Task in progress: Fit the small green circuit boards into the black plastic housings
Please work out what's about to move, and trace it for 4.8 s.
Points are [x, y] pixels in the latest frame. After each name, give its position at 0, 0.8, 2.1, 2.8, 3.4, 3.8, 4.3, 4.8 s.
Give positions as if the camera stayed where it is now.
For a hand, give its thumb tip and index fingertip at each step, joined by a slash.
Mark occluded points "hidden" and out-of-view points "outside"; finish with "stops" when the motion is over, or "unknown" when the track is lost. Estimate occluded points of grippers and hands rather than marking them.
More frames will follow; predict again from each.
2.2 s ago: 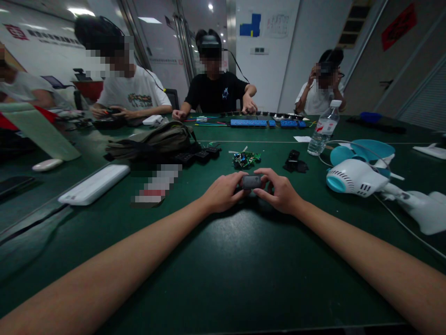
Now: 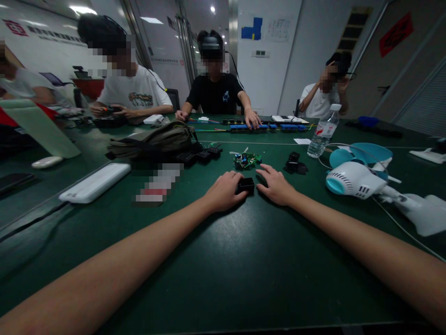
black plastic housing: [246, 185] [245, 186] [245, 185] [240, 182] [238, 178] stops
small green circuit board: hidden hidden [242, 169] [262, 177] [255, 185] [257, 190] stops
left hand: [247, 193]/[244, 184] [247, 193]/[242, 185] [245, 193]/[244, 183] [241, 186]/[245, 173] [254, 195]/[252, 194] [250, 199]/[254, 191] stops
right hand: [257, 185]/[254, 172] [245, 171]/[236, 161] [241, 172]/[239, 171] [263, 183]/[265, 181] [258, 191]/[259, 184] [258, 199]/[255, 188] [262, 199]/[258, 188] [262, 197]/[258, 188]

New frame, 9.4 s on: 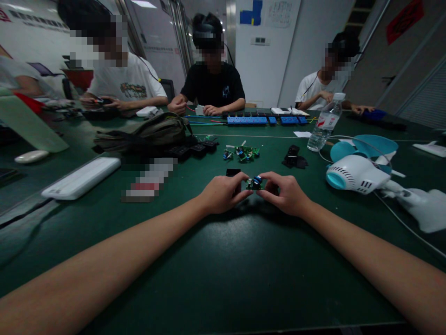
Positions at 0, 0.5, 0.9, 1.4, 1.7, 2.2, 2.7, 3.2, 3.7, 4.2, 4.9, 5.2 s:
right hand: [258, 193]/[256, 182] [258, 193]/[255, 183] [258, 193]/[255, 182] [259, 194]/[256, 183] [259, 194]/[256, 183] [258, 195]/[257, 185] [258, 194]/[257, 184] [256, 198]/[261, 190] [258, 199]/[265, 195] [255, 201]/[262, 198] [255, 199]/[251, 186] [257, 196]/[257, 184]

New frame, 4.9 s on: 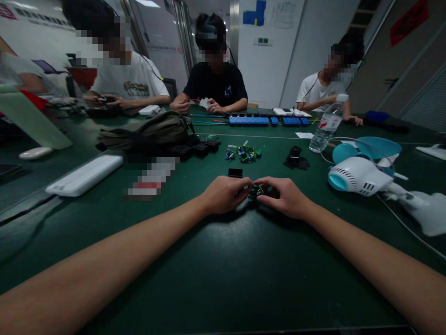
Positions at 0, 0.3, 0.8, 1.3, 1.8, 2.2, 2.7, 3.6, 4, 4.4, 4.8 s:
left hand: [249, 191]/[251, 190] [252, 194]/[252, 184] [251, 196]/[254, 186] [252, 195]/[253, 186] [253, 196]/[253, 186] [253, 195]/[255, 184] [252, 193]/[253, 183] [252, 195]/[252, 185] [252, 198]/[252, 187] [253, 200]/[252, 187] [250, 197]/[252, 186]
right hand: [257, 199]/[253, 186] [258, 196]/[259, 184] [259, 199]/[257, 184] [260, 196]/[256, 184] [261, 195]/[257, 184] [260, 194]/[257, 184] [260, 194]/[258, 181] [261, 192]/[259, 189] [262, 189]/[260, 191] stops

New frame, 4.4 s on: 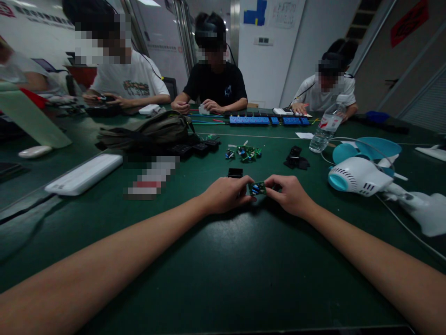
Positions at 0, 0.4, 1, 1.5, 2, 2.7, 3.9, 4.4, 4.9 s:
left hand: [253, 200]/[252, 187] [250, 197]/[252, 185] [247, 191]/[251, 181] [250, 193]/[253, 180] stops
right hand: [263, 190]/[262, 191] [263, 190]/[262, 191] [260, 194]/[256, 180] [260, 193]/[257, 182] [259, 193]/[257, 182] [260, 194]/[255, 182] [260, 195]/[255, 182] [260, 193]/[256, 184] [261, 193]/[259, 182]

